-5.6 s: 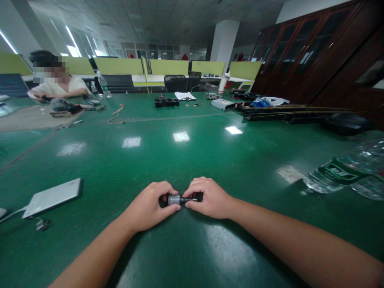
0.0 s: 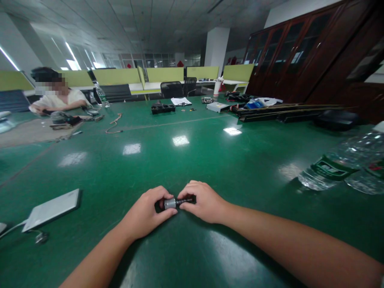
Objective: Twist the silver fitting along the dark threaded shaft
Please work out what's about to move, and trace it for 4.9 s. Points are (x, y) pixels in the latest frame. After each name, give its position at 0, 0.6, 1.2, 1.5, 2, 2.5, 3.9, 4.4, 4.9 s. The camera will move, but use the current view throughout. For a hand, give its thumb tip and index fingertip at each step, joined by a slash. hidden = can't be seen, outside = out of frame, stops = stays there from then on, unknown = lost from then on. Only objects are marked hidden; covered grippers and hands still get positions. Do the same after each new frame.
dark coil spring: (185, 201) (186, 203) (191, 196) (195, 193) (190, 196) (186, 201) (186, 203) (195, 196) (190, 198)
right hand: (181, 207)/(178, 201) (182, 210)/(179, 205) (188, 201)/(187, 199) (192, 198)/(192, 197) (188, 201)/(184, 195) (185, 208)/(179, 203) (184, 210)/(185, 205) (192, 201)/(193, 199) (188, 205)/(186, 201)

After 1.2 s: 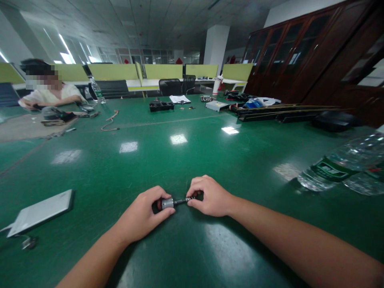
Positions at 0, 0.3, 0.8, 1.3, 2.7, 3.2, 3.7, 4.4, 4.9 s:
dark coil spring: (192, 198) (196, 194) (191, 198) (187, 203) (187, 205) (196, 198) (191, 200) (186, 206) (187, 206)
right hand: (189, 203)/(188, 201) (193, 200)/(193, 199) (189, 203)/(185, 197) (186, 211)/(179, 205) (185, 213)/(186, 207) (193, 203)/(194, 201) (189, 207)/(187, 203) (184, 214)/(179, 207) (184, 215)/(180, 208)

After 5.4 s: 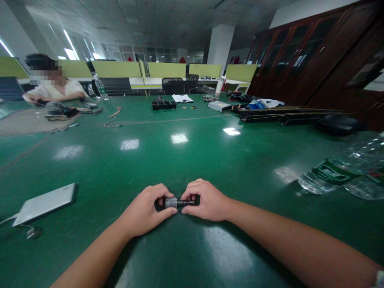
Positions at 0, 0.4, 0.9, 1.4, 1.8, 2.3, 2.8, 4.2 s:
dark coil spring: (187, 203) (188, 202) (192, 198) (194, 196) (193, 195) (184, 199) (186, 201) (185, 202)
right hand: (183, 213)/(182, 204) (185, 209)/(186, 204) (189, 203)/(191, 200) (190, 202)/(191, 199) (189, 202)/(189, 199) (185, 205)/(182, 201) (184, 207)/(180, 203) (183, 210)/(183, 204)

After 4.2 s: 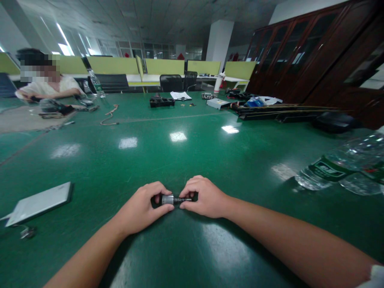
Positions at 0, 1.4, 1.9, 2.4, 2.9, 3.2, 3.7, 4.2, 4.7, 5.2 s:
silver cylindrical fitting with dark shaft: (170, 200) (167, 197) (169, 200) (170, 200) (173, 202) (172, 203) (171, 202) (168, 200) (162, 193) (162, 192)
dark coil spring: (183, 200) (189, 192) (183, 196) (184, 197) (186, 200) (186, 200) (185, 200) (183, 198) (192, 187) (190, 189)
left hand: (173, 207)/(171, 200) (170, 203)/(167, 196) (172, 207)/(170, 199) (174, 207)/(171, 200) (176, 208)/(173, 202) (174, 209)/(172, 203) (173, 208)/(170, 202) (171, 206)/(170, 199) (164, 199)/(163, 192) (164, 198)/(163, 191)
right hand: (181, 208)/(181, 202) (186, 197)/(186, 194) (183, 202)/(179, 198) (180, 203)/(177, 198) (180, 206)/(178, 202) (182, 207)/(179, 203) (182, 207)/(180, 202) (183, 204)/(182, 199) (189, 192)/(187, 189) (185, 194)/(184, 191)

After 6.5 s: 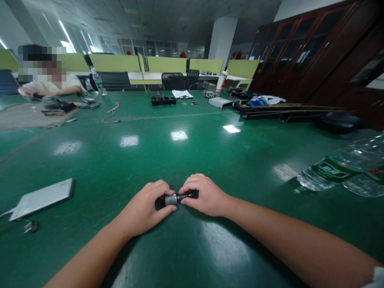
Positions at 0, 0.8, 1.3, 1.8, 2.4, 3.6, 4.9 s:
silver cylindrical fitting with dark shaft: (172, 200) (172, 201) (171, 200) (167, 197) (161, 192) (163, 194) (172, 200)
dark coil spring: (186, 196) (186, 199) (185, 199) (183, 195) (192, 187) (179, 193) (185, 198)
left hand: (175, 207)/(175, 199) (174, 206)/(174, 201) (173, 207)/(172, 200) (169, 203)/(169, 196) (163, 198)/(163, 191) (167, 196)/(168, 193) (174, 206)/(174, 200)
right hand: (183, 201)/(179, 197) (181, 205)/(180, 202) (182, 205)/(181, 202) (183, 200)/(182, 197) (189, 190)/(188, 189) (183, 196)/(181, 193) (182, 204)/(180, 200)

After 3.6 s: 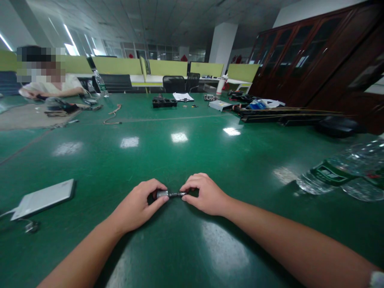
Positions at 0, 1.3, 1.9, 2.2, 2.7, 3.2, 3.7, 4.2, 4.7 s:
silver cylindrical fitting with dark shaft: (164, 195) (172, 201) (170, 200) (167, 197) (162, 193) (164, 195) (169, 199) (172, 202) (173, 204)
dark coil spring: (179, 194) (185, 200) (183, 198) (182, 196) (191, 188) (188, 191) (182, 198) (185, 198) (186, 201)
left hand: (168, 198)/(168, 194) (174, 207)/(174, 201) (172, 207)/(172, 199) (169, 203)/(171, 196) (164, 198)/(164, 193) (167, 202)/(168, 194) (171, 205)/(173, 197) (175, 210)/(177, 200) (175, 209)/(176, 203)
right hand: (183, 198)/(181, 195) (181, 206)/(180, 202) (181, 205)/(182, 200) (182, 202)/(183, 198) (188, 192)/(188, 191) (185, 195)/(184, 192) (183, 205)/(180, 199) (181, 205)/(178, 201) (182, 207)/(179, 204)

